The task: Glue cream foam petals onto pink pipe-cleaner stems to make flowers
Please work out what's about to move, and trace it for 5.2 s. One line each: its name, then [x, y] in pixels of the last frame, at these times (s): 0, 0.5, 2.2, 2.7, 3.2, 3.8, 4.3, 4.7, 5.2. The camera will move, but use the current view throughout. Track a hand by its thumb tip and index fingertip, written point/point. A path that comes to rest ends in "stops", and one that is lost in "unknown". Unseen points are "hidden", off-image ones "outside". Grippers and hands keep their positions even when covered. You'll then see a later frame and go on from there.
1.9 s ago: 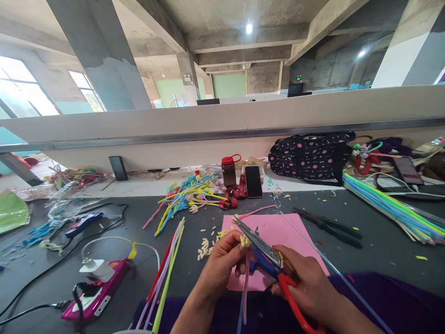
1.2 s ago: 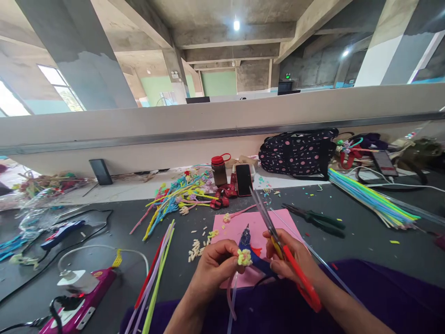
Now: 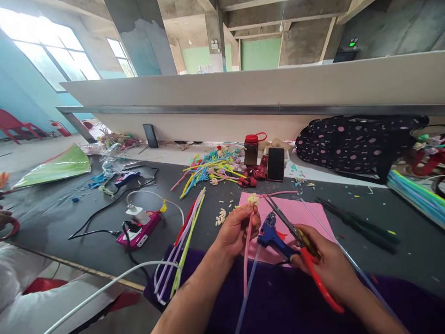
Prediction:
scissors with red and yellow handles: [301, 241] [304, 230] [306, 227] [286, 220] [284, 224] stops
pink pipe-cleaner stem with cream flower: [248, 241] [253, 239] [229, 231] [212, 221] [213, 219] [214, 222] [239, 234] [256, 248] [259, 250]
small cream foam petal: hidden hidden hidden hidden hidden hidden [270, 212] [272, 223] [271, 224]
left hand: [255, 208]/[255, 213] [254, 209]/[254, 214] [236, 199]/[234, 202] [214, 189]/[212, 190] [208, 189]/[207, 190] [212, 190]/[213, 193] [248, 204]/[251, 213] [264, 213]/[266, 224] [266, 216]/[265, 222]
right hand: [293, 255]/[292, 230] [300, 239]/[304, 222] [314, 239]/[316, 230] [292, 234]/[291, 235] [240, 196]/[238, 199] [219, 198]/[221, 194] [274, 215]/[270, 216] [274, 226]/[272, 220] [274, 227]/[273, 225]

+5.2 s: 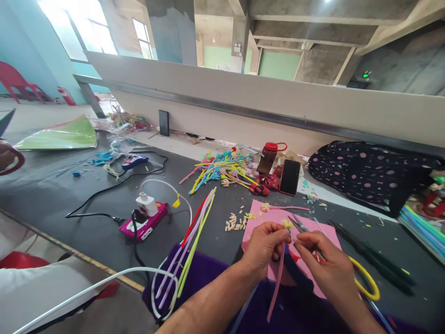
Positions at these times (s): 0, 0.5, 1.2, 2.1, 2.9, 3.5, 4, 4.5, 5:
pink pipe-cleaner stem with cream flower: [280, 268] [282, 273] [276, 262] [278, 267] [281, 261] [279, 267] [283, 267] [270, 262] [272, 264]
small cream foam petal: [294, 241] [292, 241] [292, 239] [288, 236] [281, 248] [294, 236] stops
left hand: [292, 232]/[287, 238] [295, 238]/[287, 238] [284, 229]/[275, 227] [290, 233]/[281, 231] [288, 226]/[285, 232] [292, 234]/[287, 241] [295, 234]/[292, 245] [295, 236]/[290, 245] [299, 239]/[291, 245]
right hand: [298, 245]/[296, 243] [297, 247]/[294, 243] [295, 245]/[293, 240] [291, 237]/[289, 239] [283, 249]/[282, 256] [299, 239]/[293, 240] [297, 239]/[292, 240] [297, 238]/[295, 243] [298, 238]/[297, 244]

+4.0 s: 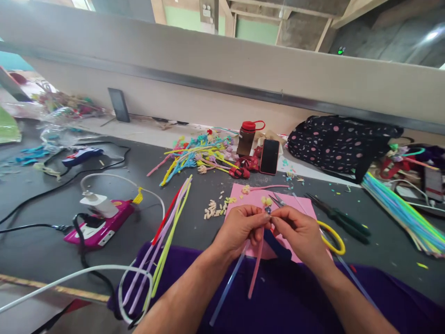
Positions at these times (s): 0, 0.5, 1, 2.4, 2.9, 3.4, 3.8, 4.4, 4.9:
pink pipe-cleaner stem with cream flower: [259, 249] [247, 247] [248, 248] [252, 250] [249, 248] [252, 251] stops
right hand: [273, 219]/[269, 220] [273, 217]/[272, 222] [274, 218]/[274, 223] [273, 219]/[276, 225] [279, 209]/[279, 220] [273, 219]/[270, 218] [275, 223]/[277, 227] [273, 218]/[273, 220] [277, 218]/[275, 222]

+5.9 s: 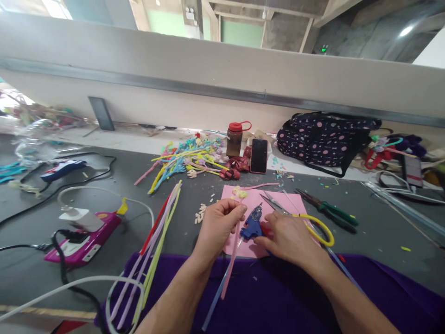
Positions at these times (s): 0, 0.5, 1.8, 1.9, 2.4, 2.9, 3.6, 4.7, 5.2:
pink pipe-cleaner stem with cream flower: [235, 243] [240, 245] [227, 240] stops
blue hot glue gun: [256, 228] [263, 218] [266, 225] stops
small cream foam petal: [245, 208] [233, 200] stops
left hand: [247, 205]/[244, 214] [232, 202]/[232, 208] [229, 204]/[233, 211] stops
right hand: [260, 235]/[269, 229] [268, 228]/[267, 225] [273, 245]/[261, 239] [273, 244]/[259, 238] [268, 244]/[259, 247] [266, 245]/[257, 249] [265, 246]/[256, 245] [267, 246]/[256, 246] [263, 244]/[256, 244]

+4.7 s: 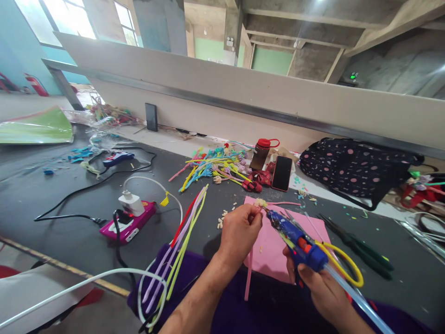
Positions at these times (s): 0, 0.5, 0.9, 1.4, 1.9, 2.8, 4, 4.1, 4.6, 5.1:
pink pipe-cleaner stem with cream flower: [251, 250] [251, 250] [248, 247] [241, 254] [261, 272] [252, 279] stops
blue hot glue gun: [296, 240] [296, 239] [281, 243] [268, 245] [284, 259] stops
small cream foam petal: [263, 212] [263, 212] [259, 208] [265, 216] [289, 240] hidden hidden hidden hidden hidden
left hand: [257, 214]/[260, 220] [257, 215]/[260, 219] [255, 212]/[256, 218] [267, 214]/[260, 224] [291, 236]/[284, 245] [283, 247]/[283, 255] [288, 249]/[282, 261] stops

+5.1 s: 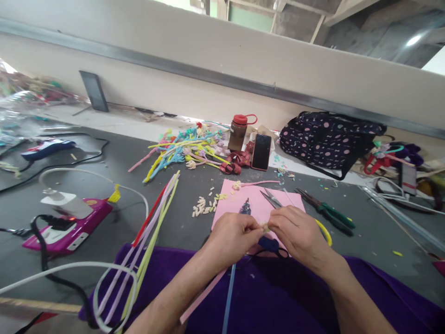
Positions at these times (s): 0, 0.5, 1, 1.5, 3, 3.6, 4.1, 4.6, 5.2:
pink pipe-cleaner stem with cream flower: [224, 270] [222, 271] [223, 271] [223, 267] [223, 259] [224, 257] [243, 245] [242, 242] [267, 230]
left hand: [261, 232]/[260, 243] [262, 231]/[260, 243] [262, 232]/[259, 245] [262, 229]/[260, 239] [268, 232]/[260, 242] [269, 231]/[263, 240] [265, 225]/[260, 229] [265, 226]/[260, 232] [264, 228]/[273, 228]
right hand: [273, 226]/[269, 231] [273, 228]/[270, 231] [273, 228]/[270, 232] [277, 226]/[271, 225] [288, 226]/[269, 224] [290, 224]/[273, 213] [281, 215]/[271, 209] [273, 217]/[264, 217] [281, 250]/[278, 217]

